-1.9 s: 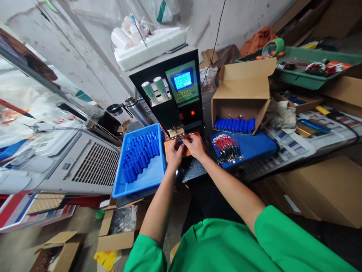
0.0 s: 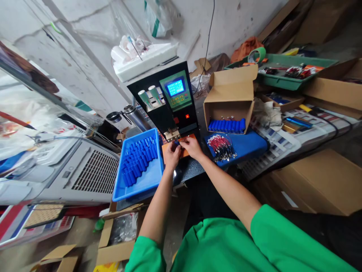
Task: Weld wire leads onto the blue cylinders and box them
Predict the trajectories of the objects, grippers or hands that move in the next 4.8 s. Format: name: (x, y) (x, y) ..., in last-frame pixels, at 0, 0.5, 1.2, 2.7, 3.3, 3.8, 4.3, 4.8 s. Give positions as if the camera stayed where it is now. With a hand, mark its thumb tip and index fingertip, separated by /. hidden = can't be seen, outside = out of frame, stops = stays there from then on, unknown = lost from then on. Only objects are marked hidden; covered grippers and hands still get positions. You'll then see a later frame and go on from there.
thin wire lead: (179, 141) (182, 140) (178, 152) (185, 145) (179, 140) stops
left hand: (181, 144)/(179, 142) (179, 157)/(179, 156) (179, 152)/(179, 155) (181, 145)/(181, 145) stops
right hand: (180, 141)/(181, 144) (180, 140)/(182, 145) (179, 151)/(182, 153) (182, 139)/(186, 143) (178, 138)/(180, 143) stops

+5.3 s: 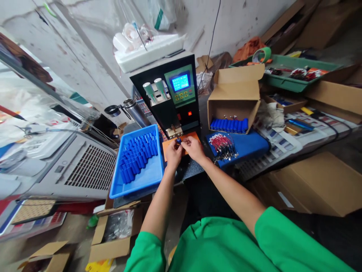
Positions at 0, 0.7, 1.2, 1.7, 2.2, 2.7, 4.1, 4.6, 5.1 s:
blue cylindrical battery: (178, 142) (208, 128) (242, 118) (242, 119) (241, 120) (241, 120) hidden hidden hidden
thin wire lead: hidden hidden hidden hidden hidden (229, 131) (182, 162) (188, 165) (188, 166)
left hand: (183, 144)/(182, 143) (184, 143)/(181, 141) (184, 142)/(181, 142) (184, 143)/(182, 142) (184, 143)/(182, 142) (184, 143)/(182, 142) (183, 164)/(184, 168) (148, 168)/(148, 158) (144, 169)/(144, 164)
right hand: (182, 142)/(183, 142) (208, 129)/(207, 125) (240, 124)/(237, 118) (240, 123)/(241, 119) (231, 130)/(231, 131) (230, 130)/(231, 134) (180, 163)/(184, 163) (183, 162)/(188, 164) (186, 164)/(189, 166)

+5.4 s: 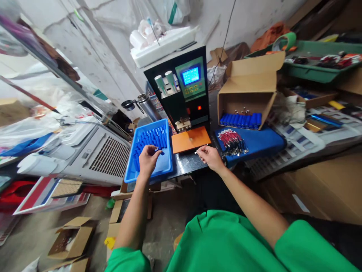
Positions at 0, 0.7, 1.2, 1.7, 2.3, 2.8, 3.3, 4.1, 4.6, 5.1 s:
blue cylindrical battery: (158, 152) (187, 133) (187, 133) (186, 134) (186, 134) (186, 134) (186, 134) stops
thin wire lead: (197, 153) (202, 141) (191, 129) (189, 129) (188, 129) (188, 130) (189, 129) (192, 131) (194, 129) (191, 137)
left hand: (162, 150)/(157, 147) (191, 134)/(190, 135) (192, 134)/(191, 132) (191, 134)/(191, 132) (191, 134)/(191, 132) (191, 134)/(191, 132) (191, 133)/(191, 133) (192, 134)/(191, 133) (189, 142)/(189, 143) (191, 138)/(191, 140)
right hand: (196, 150)/(199, 153) (200, 138)/(202, 142) (191, 126)/(192, 130) (187, 127)/(188, 130) (186, 127)/(187, 130) (187, 127)/(187, 130) (187, 127)/(188, 130) (191, 129)/(198, 136) (192, 127)/(198, 135) (190, 136)/(192, 136)

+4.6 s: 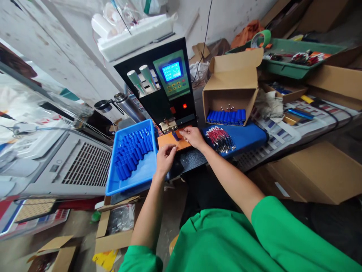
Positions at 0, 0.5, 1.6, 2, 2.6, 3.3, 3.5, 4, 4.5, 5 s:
thin wire lead: (180, 131) (178, 140) (183, 133) (183, 133) (177, 131) (176, 132) (176, 132) (176, 132) (176, 132) (180, 137)
left hand: (176, 146)/(176, 147) (178, 142)/(178, 143) (177, 137)/(176, 136) (178, 138)/(177, 136) (177, 138)/(177, 134) (177, 138)/(177, 134) stops
right hand: (178, 130)/(185, 137) (177, 140)/(179, 139) (180, 130)/(185, 134) (179, 129)/(184, 133) (174, 130)/(176, 133) (174, 131)/(176, 133) (174, 131)/(176, 133) (173, 131)/(176, 134) (174, 131)/(176, 134) (176, 137)/(177, 137)

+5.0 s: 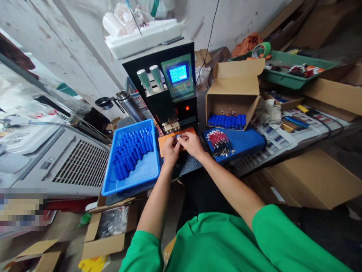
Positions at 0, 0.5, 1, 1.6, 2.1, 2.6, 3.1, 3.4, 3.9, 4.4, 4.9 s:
blue cylindrical battery: (178, 138) (204, 125) (238, 114) (239, 114) (239, 115) (239, 115) hidden hidden hidden hidden hidden
thin wire lead: hidden hidden hidden hidden hidden (226, 126) (229, 110) (219, 124) (207, 131) (185, 146) (187, 147)
left hand: (181, 139)/(180, 138) (182, 138)/(179, 135) (182, 138)/(181, 138) (183, 138)/(181, 138) (182, 138)/(181, 138) (182, 138)/(181, 138) (182, 138)/(181, 138) (182, 139)/(181, 139) (191, 141)/(190, 139) (187, 145)/(186, 148) (153, 150)/(152, 143)
right hand: (178, 137)/(180, 138) (207, 126)/(206, 123) (234, 120)/(233, 114) (235, 120)/(234, 113) (223, 131)/(223, 133) (225, 124)/(226, 128) (228, 110)/(226, 113) (220, 123)/(220, 128) (207, 120)/(209, 125) (184, 141)/(187, 143) (185, 145)/(188, 148)

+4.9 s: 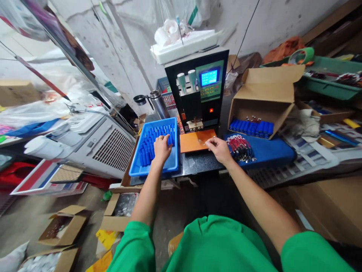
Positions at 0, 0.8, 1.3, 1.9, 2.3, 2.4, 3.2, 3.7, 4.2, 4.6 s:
blue cylindrical battery: (169, 141) (168, 138) (195, 132) (197, 133) (196, 133) (196, 133) (195, 133) (197, 132) stops
thin wire lead: (207, 144) (211, 145) (214, 141) (202, 130) (200, 129) (200, 129) (199, 129) (202, 130) (205, 131) (200, 139)
left hand: (174, 142)/(174, 136) (173, 138)/(169, 135) (199, 134)/(197, 133) (201, 135)/(200, 132) (201, 134)/(200, 132) (201, 134)/(200, 132) (200, 135)/(200, 130) (201, 134)/(200, 132) (199, 144)/(198, 144) (200, 140)/(199, 142)
right hand: (206, 141)/(207, 145) (210, 144)/(211, 147) (214, 139)/(214, 142) (203, 128)/(203, 131) (199, 127)/(199, 131) (199, 127)/(199, 131) (199, 128)/(200, 131) (202, 132)/(204, 135) (204, 129)/(207, 136) (200, 139)/(201, 139)

